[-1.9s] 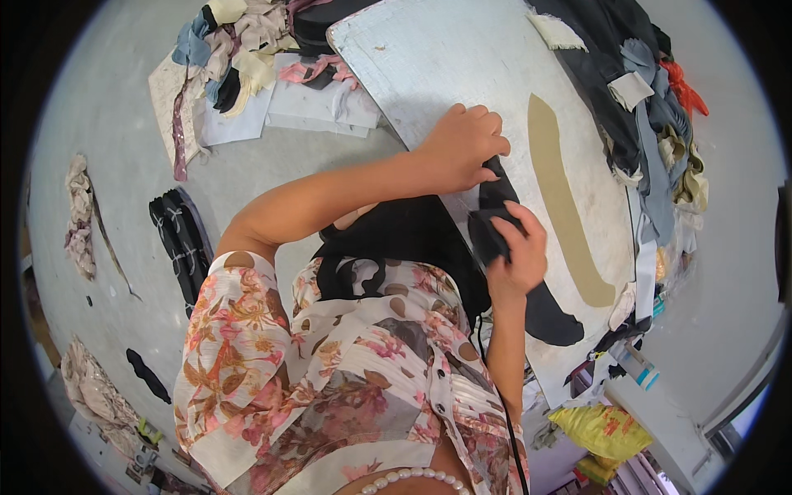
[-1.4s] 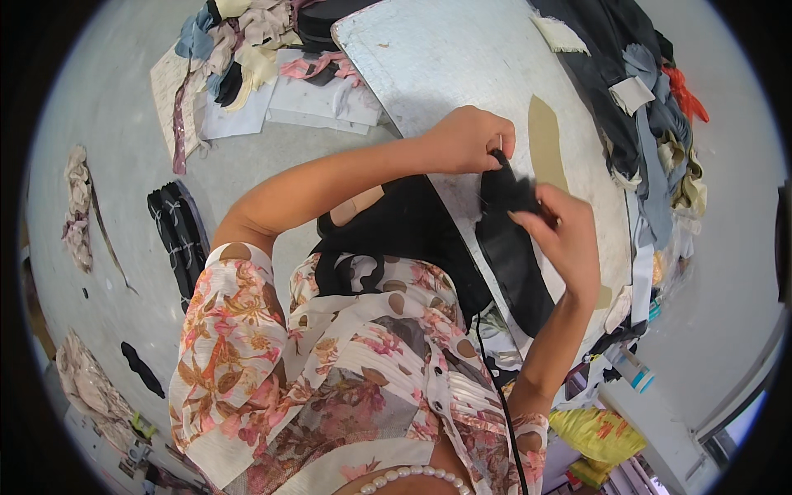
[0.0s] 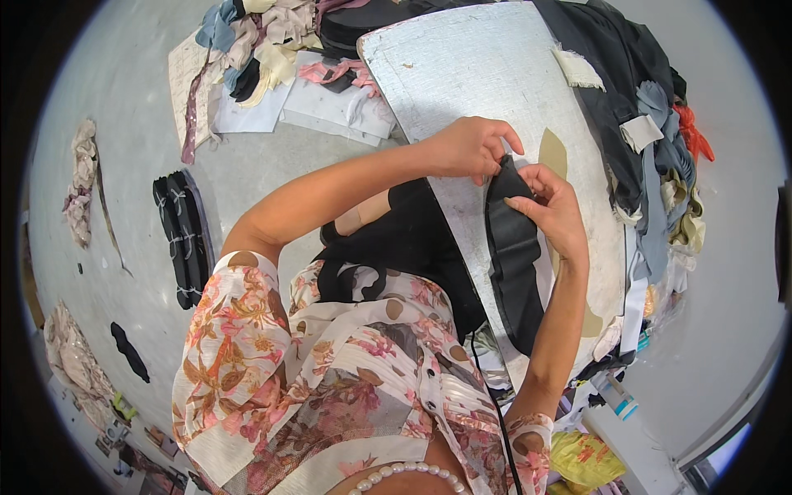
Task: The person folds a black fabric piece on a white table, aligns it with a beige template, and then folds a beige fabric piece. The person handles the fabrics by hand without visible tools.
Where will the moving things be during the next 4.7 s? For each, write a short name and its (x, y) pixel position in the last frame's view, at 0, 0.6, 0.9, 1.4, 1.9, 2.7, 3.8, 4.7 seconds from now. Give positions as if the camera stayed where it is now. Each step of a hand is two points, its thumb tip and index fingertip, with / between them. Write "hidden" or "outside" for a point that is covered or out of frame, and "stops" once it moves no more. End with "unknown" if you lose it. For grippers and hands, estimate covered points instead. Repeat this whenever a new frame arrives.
stack of black fabric strips: (516, 272) (515, 275) (510, 275) (500, 270) (498, 265) (500, 279) (522, 287) (512, 305)
left hand: (495, 172)/(515, 155) (497, 182)/(521, 145) (487, 167)/(508, 136) (476, 151)/(493, 118) (499, 220)/(528, 213) (482, 207)/(517, 206) (482, 218)/(500, 214) (474, 298)/(511, 295)
right hand: (507, 201)/(510, 179) (500, 191)/(508, 163) (507, 222)/(514, 193) (502, 273)/(517, 246) (500, 277)/(527, 252) (521, 347)/(545, 333) (540, 366)/(552, 364) (480, 324)/(524, 299)

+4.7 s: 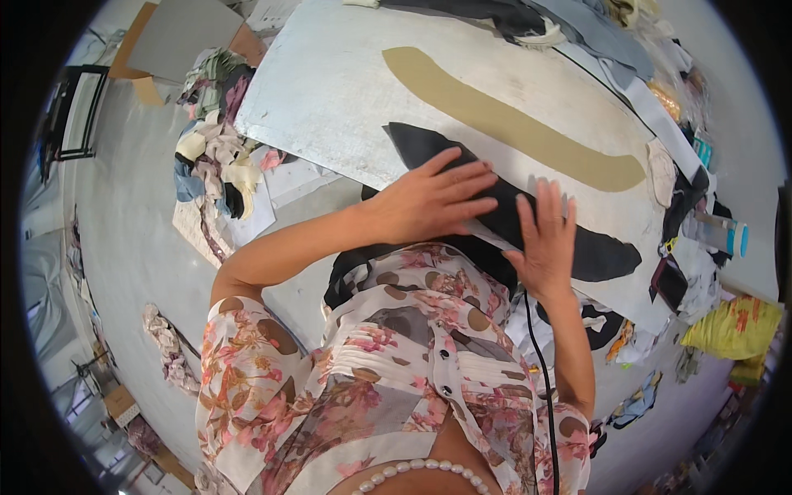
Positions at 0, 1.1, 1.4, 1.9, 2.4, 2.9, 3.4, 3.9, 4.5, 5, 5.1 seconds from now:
stack of black fabric strips: (507, 213) (494, 207) (493, 203) (493, 204) (488, 202) (491, 204) (486, 198) (497, 196) (500, 199) (492, 201) (491, 202)
left hand: (457, 233)/(487, 204) (415, 173)/(423, 160) (415, 173)/(423, 163) (411, 175)/(410, 156) (401, 193)/(403, 142) (403, 192)/(418, 176) (404, 179)/(407, 166) (459, 158)/(457, 141) (442, 167)/(428, 162) (424, 150)/(415, 147) (418, 149)/(415, 143)
right hand: (500, 253)/(516, 198) (466, 173)/(471, 147) (444, 177)/(450, 146) (435, 182)/(442, 150) (445, 183)/(436, 168) (446, 202)/(434, 189) (454, 202)/(449, 197) (463, 229)/(459, 222) (466, 236)/(460, 229) (439, 210)/(433, 188) (421, 183)/(415, 157)

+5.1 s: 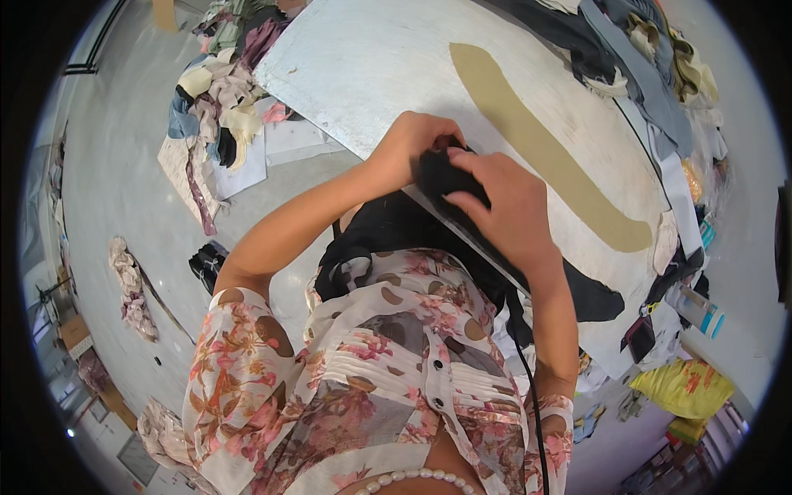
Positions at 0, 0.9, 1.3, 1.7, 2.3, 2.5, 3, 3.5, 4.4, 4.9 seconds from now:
stack of black fabric strips: (517, 235) (506, 232) (513, 239) (519, 242) (522, 251) (529, 254) (530, 255) (529, 263) (528, 263) (655, 211)
left hand: (457, 155)/(454, 147) (424, 139)/(442, 142) (427, 138)/(439, 139) (447, 215)/(498, 179) (437, 231)/(473, 179) (439, 230)/(475, 177) (463, 250)/(514, 229) (454, 246)/(502, 229) (446, 208)/(458, 178) (576, 115)/(585, 97)
right hand: (456, 196)/(461, 169) (505, 179)/(521, 146) (449, 235)/(461, 185) (452, 253)/(481, 196) (572, 298)/(605, 280) (586, 304)/(618, 286) (550, 312)/(575, 273) (537, 311)/(566, 276) (566, 313)/(588, 302) (665, 274)/(673, 271)

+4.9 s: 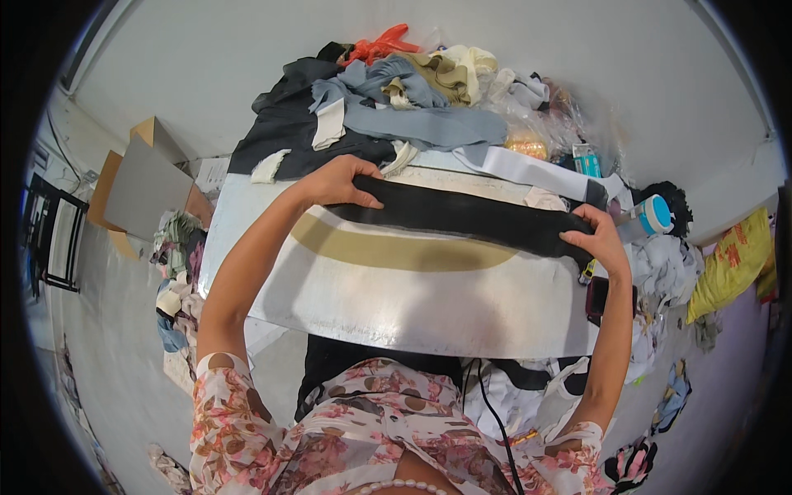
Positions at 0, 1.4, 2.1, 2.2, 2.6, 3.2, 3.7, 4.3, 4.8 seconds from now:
stack of black fabric strips: (470, 215) (535, 119) (533, 133) stops
left hand: (377, 208)/(379, 190) (461, 113)/(474, 93) (335, 172)/(334, 166) (335, 173)/(334, 166) (339, 174)/(339, 167) (342, 170)/(341, 165) (337, 165)/(335, 159) stops
right hand: (562, 237)/(570, 226) (605, 168)/(613, 165) (493, 118)/(499, 122) (499, 107)/(507, 117) (508, 95)/(508, 87) (531, 93)/(536, 85) (551, 112)/(549, 108) (521, 182)/(534, 167) (540, 161)/(544, 163)

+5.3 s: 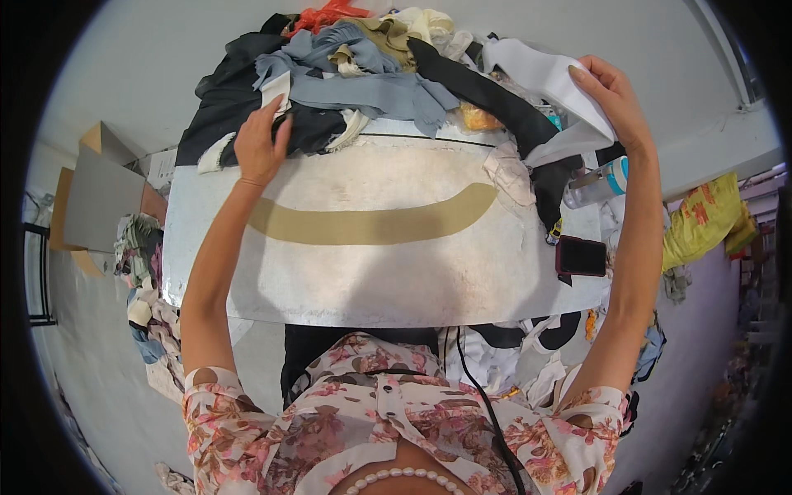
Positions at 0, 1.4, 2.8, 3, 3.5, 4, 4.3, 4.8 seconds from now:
white curved fabric strip: (567, 89) (349, 305) (370, 291) stops
stack of beige fabric strips: (386, 41) (386, 41) (386, 41) (386, 41) (403, 45) (368, 31) (367, 32) (415, 46)
left hand: (290, 120)/(286, 104) (254, 290)/(223, 268) (226, 206)/(216, 191) (243, 145)/(236, 126) (351, 56)/(360, 35) (357, 74)/(359, 56) stops
right hand: (571, 72)/(566, 78) (487, 269)/(490, 257) (389, 96)/(389, 90) (405, 33)/(405, 22) (369, 67)/(372, 51) (361, 34)/(363, 15) (365, 35)/(365, 20) (375, 28)/(372, 26)

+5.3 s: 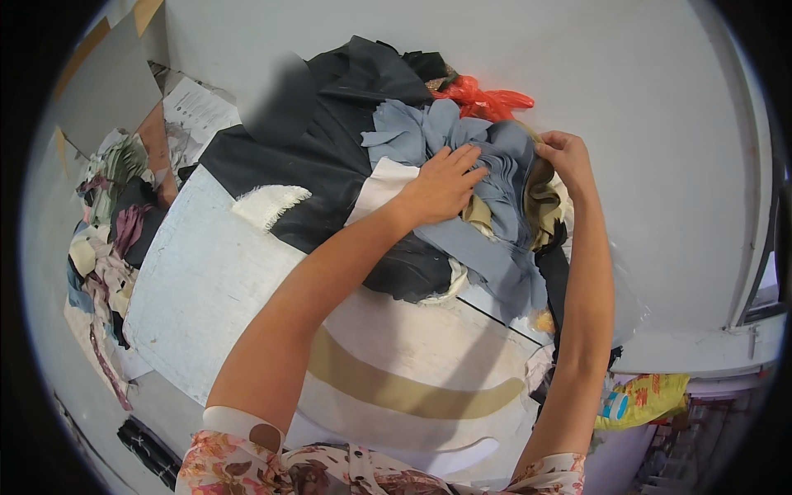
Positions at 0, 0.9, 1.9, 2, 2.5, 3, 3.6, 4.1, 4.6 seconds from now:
stack of beige fabric strips: (541, 192) (517, 197) (486, 170) (483, 160) (639, 184) (663, 312) (407, 315) (414, 330) (414, 330)
bunch of blue-grey fabric strips: (470, 192) (465, 204) (530, 287) (530, 287) (530, 287) (530, 287) (530, 287) (487, 230) (476, 210)
left hand: (469, 191)/(485, 170) (487, 164)/(478, 172) (460, 128)/(471, 131) (464, 110)/(477, 114) (682, 132)/(673, 139) unknown
right hand: (533, 149)/(533, 142) (506, 164)/(508, 155) (476, 217)/(475, 200) (501, 214)/(516, 193) (582, 205)/(578, 172) (596, 318)/(581, 271) (478, 343)/(485, 320) (500, 206)/(518, 188) (512, 202)/(523, 182)

